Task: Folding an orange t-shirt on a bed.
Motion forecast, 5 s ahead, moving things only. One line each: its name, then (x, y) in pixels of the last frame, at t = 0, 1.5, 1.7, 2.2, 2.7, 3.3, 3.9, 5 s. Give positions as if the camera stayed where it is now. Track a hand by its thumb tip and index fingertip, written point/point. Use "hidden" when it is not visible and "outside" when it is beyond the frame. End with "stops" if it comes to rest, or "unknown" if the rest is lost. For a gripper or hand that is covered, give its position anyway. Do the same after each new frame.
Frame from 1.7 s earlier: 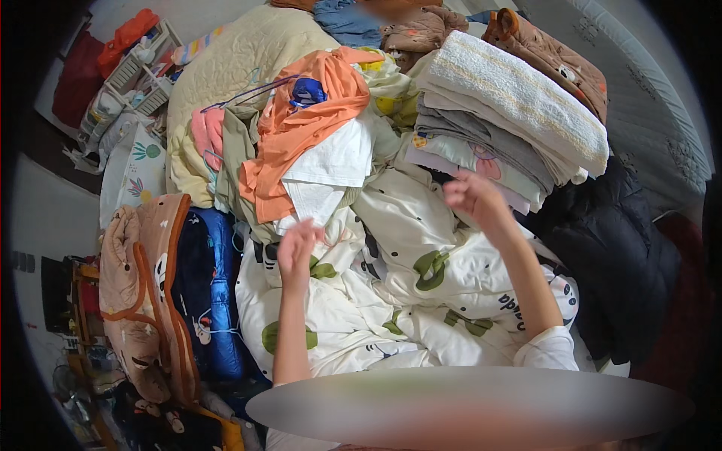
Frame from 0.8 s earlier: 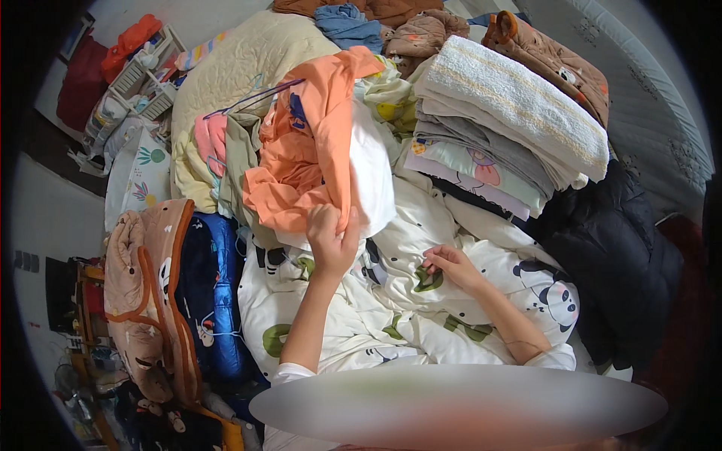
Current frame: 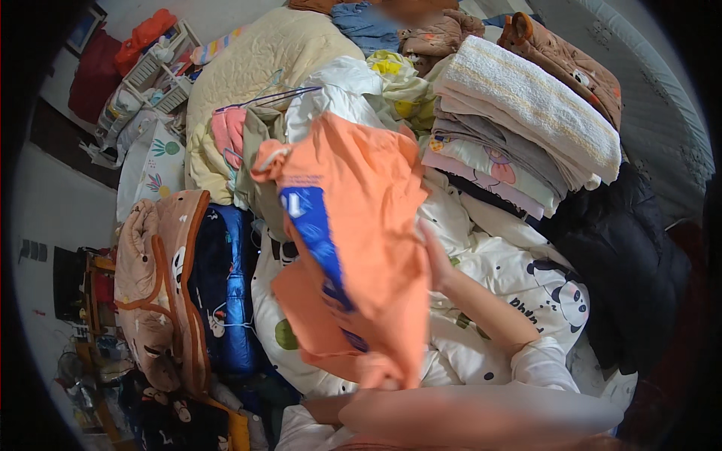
orange t-shirt: (355, 248) (375, 301) (376, 301) (378, 303) (408, 276) (395, 290) (383, 276) (378, 277)
left hand: (399, 407)/(393, 400) (396, 247)/(390, 244) (395, 251)/(388, 246) (386, 255)/(380, 257) (335, 273)/(337, 264) (364, 296)/(360, 293) (367, 294)/(358, 292) (390, 301)/(385, 298)
right hand: (415, 220)/(387, 230) (391, 389)/(379, 370) (400, 387)/(387, 371) (406, 362)/(397, 340) (491, 319)/(490, 299) (523, 302)/(519, 293) (385, 307)/(385, 298) (393, 320)/(405, 304)

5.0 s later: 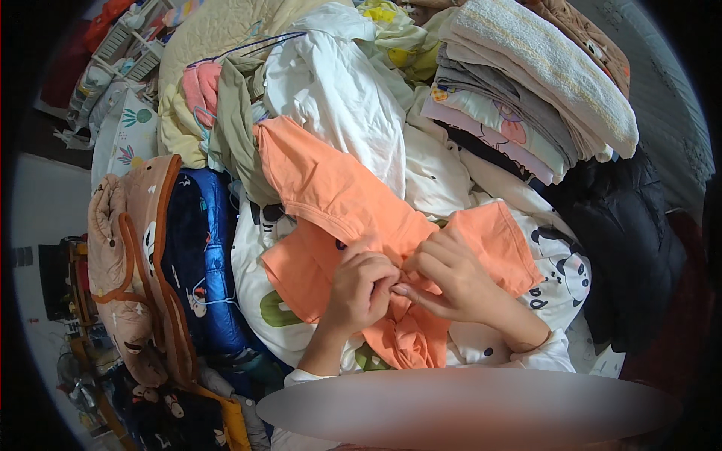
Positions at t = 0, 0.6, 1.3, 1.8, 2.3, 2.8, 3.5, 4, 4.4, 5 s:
orange t-shirt: (384, 242) (385, 256) (377, 250) (379, 248) (378, 247) (380, 246) (391, 247) (410, 247) stops
left hand: (394, 269)/(390, 267) (355, 247)/(347, 226) (298, 197)/(303, 186) (296, 191)/(300, 183) (300, 193)/(303, 192) (302, 189)/(307, 188) (323, 203)/(315, 199) (381, 291)/(371, 272) (395, 287)/(385, 278) (388, 269)/(382, 260)
right hand: (400, 292)/(414, 273) (421, 264)/(431, 253) (430, 235)/(437, 228) (427, 236)/(436, 228) (425, 238)/(434, 230) (423, 240)/(432, 231) (494, 205)/(502, 200) (561, 187)/(564, 186) (561, 190)/(564, 189) (536, 196)/(542, 195)

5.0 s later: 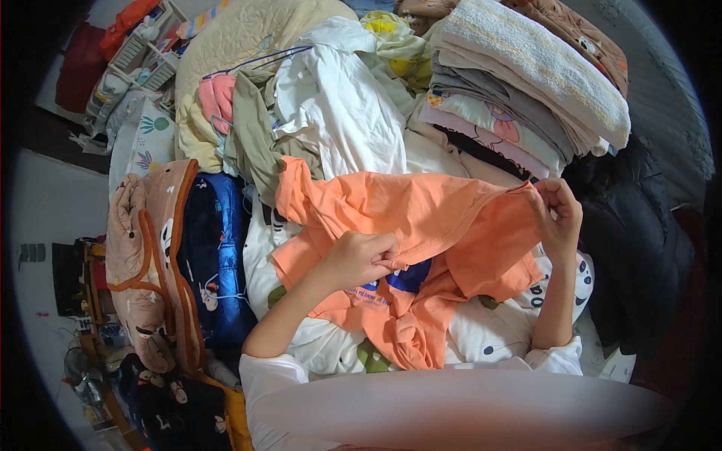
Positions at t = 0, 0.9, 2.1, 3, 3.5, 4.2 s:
orange t-shirt: (408, 242) (407, 245) (409, 248) (404, 262) (403, 272) (401, 268)
left hand: (388, 265)/(382, 256) (396, 277)/(371, 259) (407, 286)/(382, 271) (367, 192)/(339, 202) (404, 236)/(382, 240) (387, 251)/(367, 255)
right hand: (528, 190)/(535, 190) (518, 203)/(525, 198) (518, 203)/(525, 200) (550, 166)/(547, 165) (558, 173)/(557, 173) (560, 194)/(561, 196)

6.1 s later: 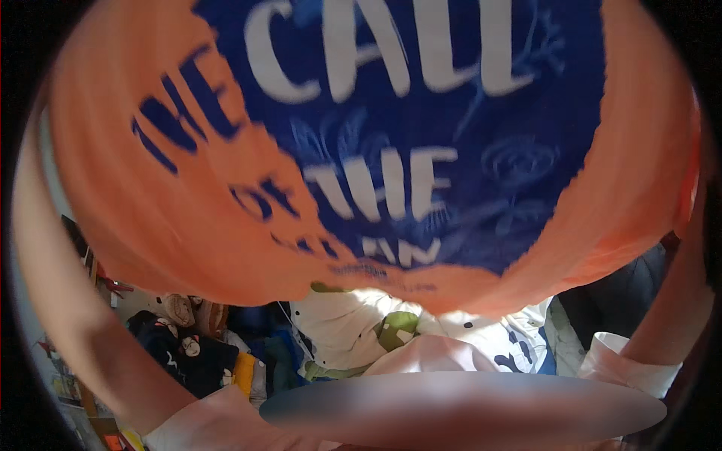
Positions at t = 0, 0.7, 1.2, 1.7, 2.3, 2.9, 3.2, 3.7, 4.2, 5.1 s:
orange t-shirt: (367, 152) (372, 187) (376, 213) (374, 243) (379, 240) (374, 236) (372, 235) (378, 236) (381, 238) (384, 250)

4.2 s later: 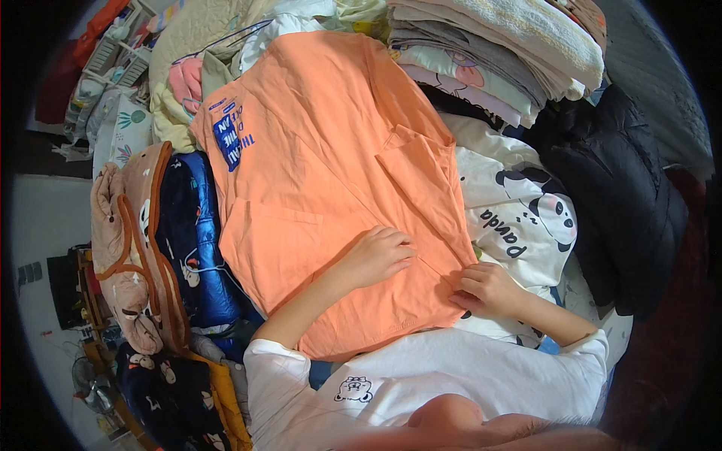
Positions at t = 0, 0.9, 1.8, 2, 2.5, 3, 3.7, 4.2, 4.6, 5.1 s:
orange t-shirt: (336, 192) (344, 206) (343, 206) (342, 206) (343, 203) (338, 201) (345, 204) (325, 209) (321, 200) (301, 174)
left hand: (408, 265)/(411, 254) (433, 279)/(430, 270) (437, 278)/(435, 264) (434, 274)/(431, 265) (435, 282)/(430, 274) (423, 194)/(432, 162) (401, 165)/(400, 158) (289, 296)/(280, 293) (337, 254)/(315, 236) (372, 74)/(370, 66)
right hand: (457, 299)/(470, 292) (468, 310)/(482, 301) (466, 302)/(476, 298) (461, 299)/(474, 298) (460, 301)/(477, 302) (456, 272)/(472, 255) (459, 254)/(465, 243) (419, 316)/(402, 304) (399, 313)/(396, 305) (399, 318)/(397, 309)

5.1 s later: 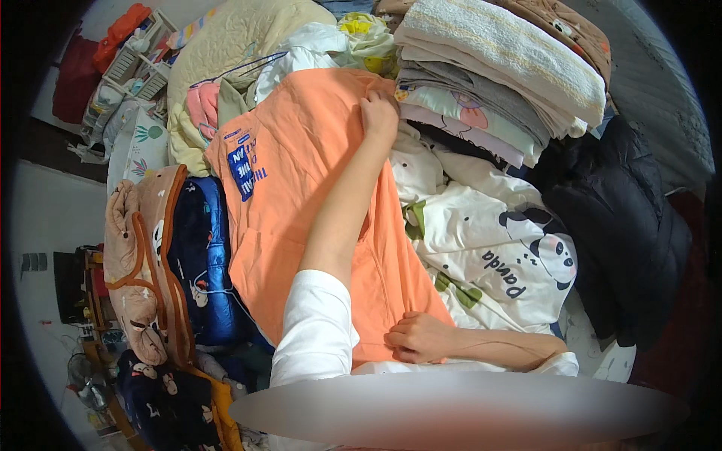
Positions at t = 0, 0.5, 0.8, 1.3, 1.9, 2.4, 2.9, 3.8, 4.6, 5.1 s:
orange t-shirt: (314, 209) (328, 212) (327, 212) (330, 216) (333, 213) (334, 209) (327, 208) (317, 197) (314, 186) (320, 187)
left hand: (385, 112)/(384, 103) (356, 60)/(354, 65) (346, 72)/(339, 72) (339, 92)/(327, 83) (331, 79)/(322, 84) (341, 45)/(349, 57) (304, 80)/(292, 71) (300, 78)/(298, 71) (299, 63)/(292, 53) (304, 75)/(298, 69)
right hand: (400, 352)/(399, 343) (396, 355)/(394, 346) (396, 357)/(391, 346) (394, 355)/(395, 346) (393, 355)/(396, 346) (400, 360)/(392, 352) (397, 358)/(397, 351) (330, 77)/(332, 76) (331, 66)/(335, 77) (338, 65)/(350, 62)

